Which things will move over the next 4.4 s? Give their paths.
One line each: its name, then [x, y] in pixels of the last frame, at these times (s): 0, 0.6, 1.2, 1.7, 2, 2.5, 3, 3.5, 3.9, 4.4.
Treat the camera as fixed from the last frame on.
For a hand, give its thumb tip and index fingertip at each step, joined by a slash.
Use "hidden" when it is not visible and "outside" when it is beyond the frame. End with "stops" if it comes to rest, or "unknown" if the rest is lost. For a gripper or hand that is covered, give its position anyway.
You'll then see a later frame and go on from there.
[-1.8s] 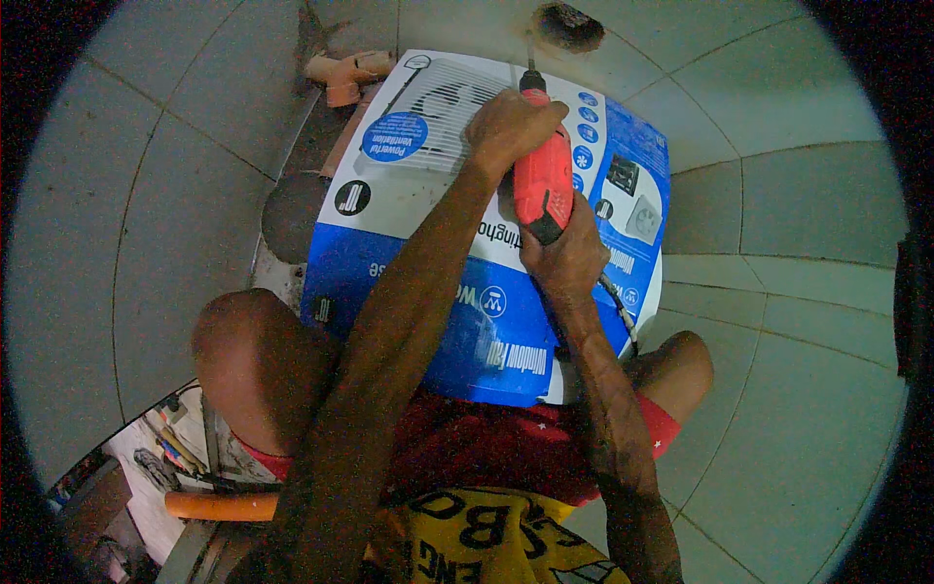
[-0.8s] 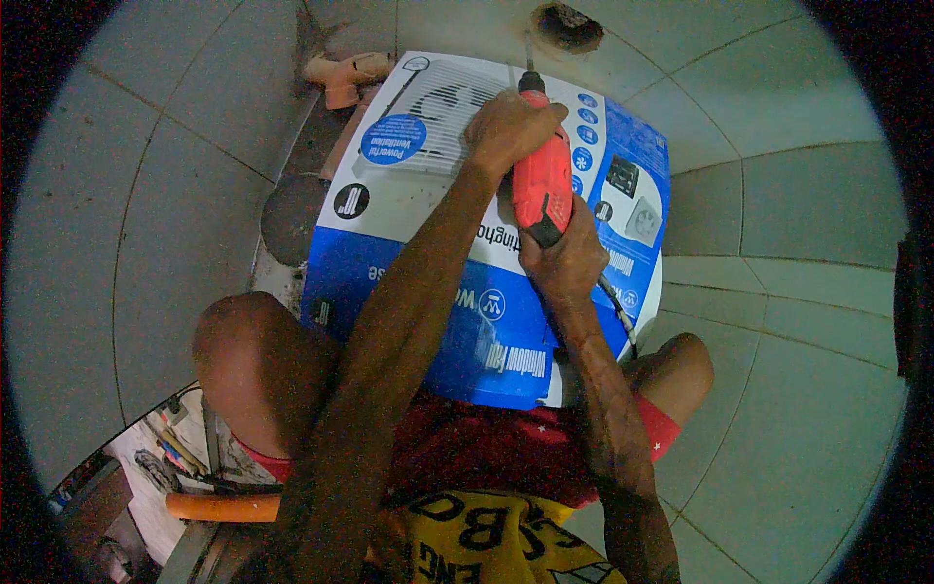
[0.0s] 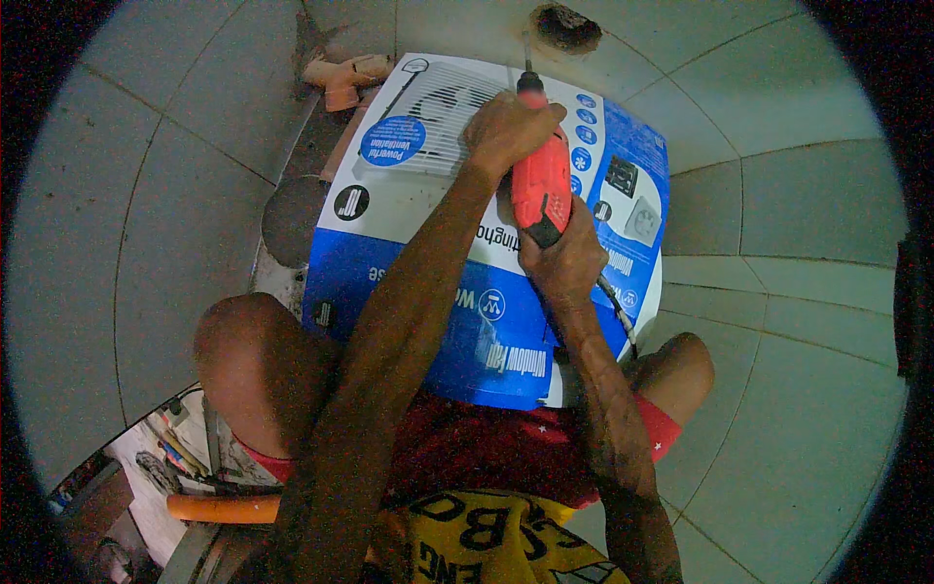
left hand: [558, 120]/[527, 118] [559, 107]/[530, 121] [557, 120]/[528, 120] [559, 119]/[528, 119] [556, 108]/[530, 125] [558, 110]/[536, 125] [559, 110]/[533, 119] [562, 112]/[535, 125] [544, 108]/[529, 122] [567, 124]/[552, 133]
right hand: [528, 228]/[573, 194] [526, 225]/[573, 193] [527, 224]/[572, 195] [528, 224]/[571, 194] [527, 226]/[571, 193] [526, 232]/[575, 193] [525, 232]/[576, 193] [528, 229]/[574, 194] [522, 228]/[557, 193] [515, 230]/[546, 197]

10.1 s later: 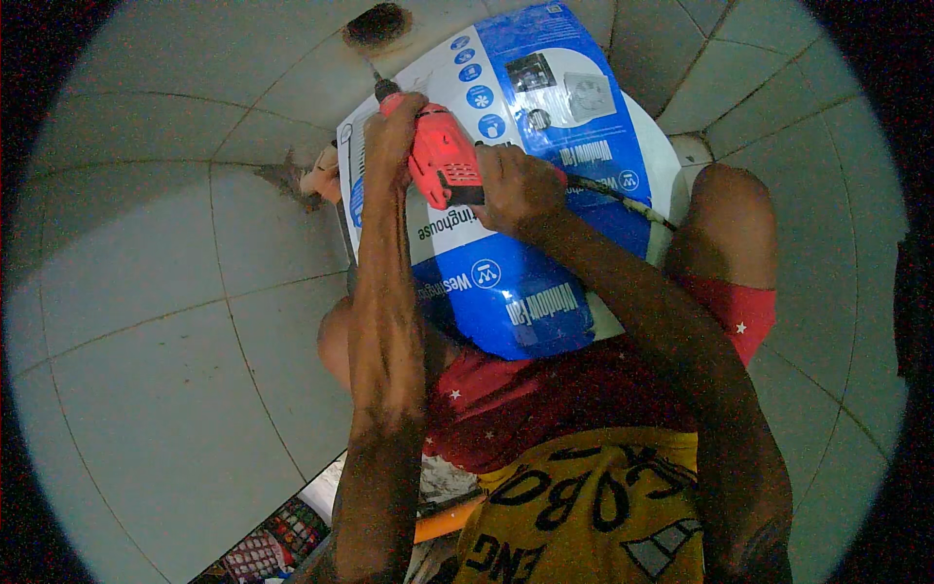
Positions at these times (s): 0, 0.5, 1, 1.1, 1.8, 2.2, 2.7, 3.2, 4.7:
red corded electric drill: [438, 147] [439, 147] [436, 149] [428, 150] [469, 145] [468, 140] [471, 139] [477, 136] [465, 136]
left hand: [424, 97]/[428, 110] [428, 99]/[429, 111] [418, 93]/[429, 107] [416, 97]/[425, 110] [488, 107]/[468, 123] [498, 127]/[453, 117] [501, 130]/[435, 105] [497, 128]/[461, 109] [494, 132]/[431, 110]
right hand: [482, 206]/[484, 152] [484, 206]/[488, 152] [482, 201]/[478, 143] [480, 203]/[472, 143] [507, 197]/[504, 138] [508, 202]/[504, 134] [506, 199]/[508, 132] [509, 197]/[514, 130] [519, 184]/[508, 129]

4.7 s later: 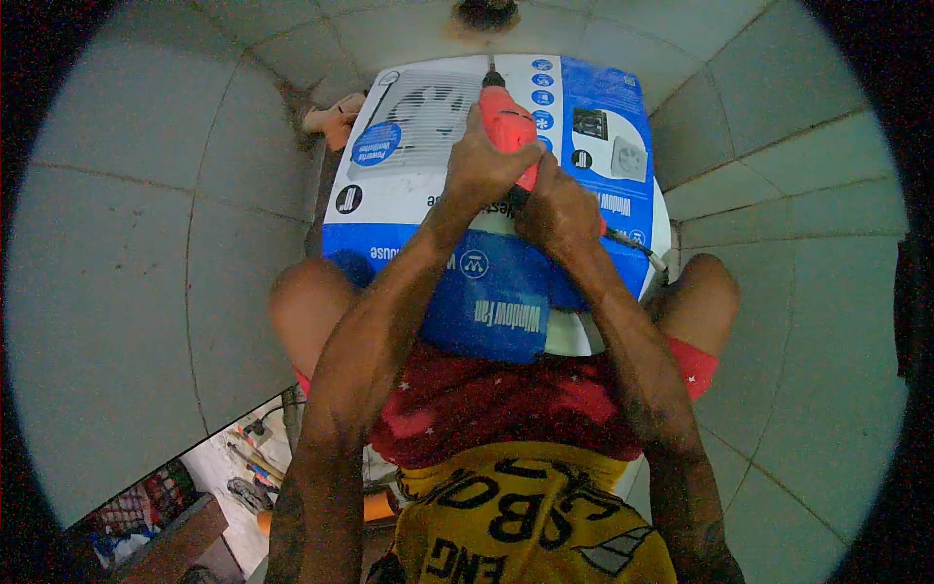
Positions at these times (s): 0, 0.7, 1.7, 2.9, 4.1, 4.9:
red corded electric drill: [511, 139] [550, 140] [544, 151] [563, 156] [565, 150] [563, 147]
left hand: [543, 150]/[491, 101] [574, 164]/[527, 117] [536, 139]/[549, 119] [584, 129]/[576, 129] [578, 113]/[575, 117] [574, 108]/[574, 111]
right hand: [532, 202]/[549, 153] [554, 217]/[581, 171] [591, 210]/[588, 148] [594, 211]/[598, 150] [595, 203]/[596, 146] [595, 202]/[598, 142]

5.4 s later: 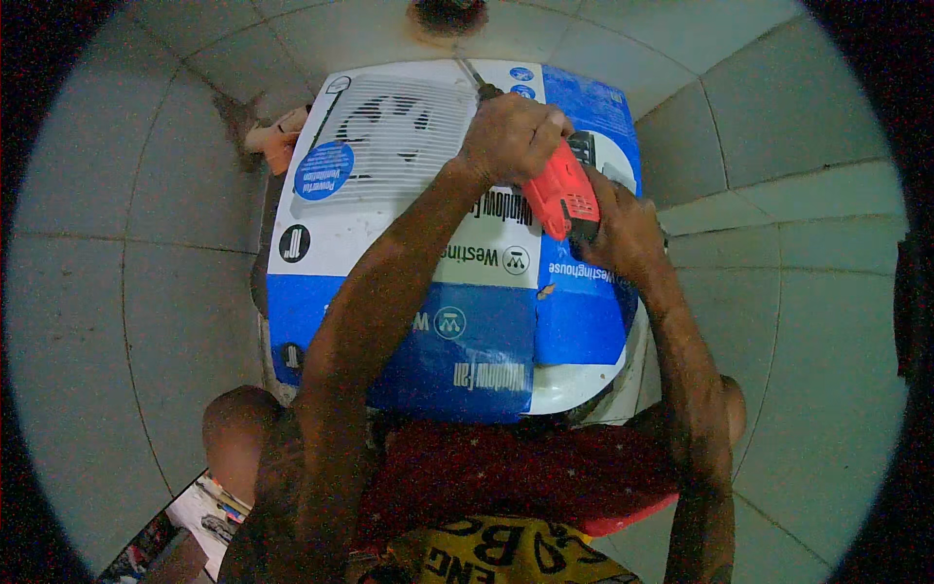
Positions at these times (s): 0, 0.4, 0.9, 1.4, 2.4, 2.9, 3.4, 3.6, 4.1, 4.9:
left hand: [563, 126]/[564, 130] [560, 123]/[561, 130] [562, 123]/[559, 129] [567, 124]/[560, 129] [568, 126]/[557, 129] [563, 130]/[560, 130] [560, 119]/[556, 128] stops

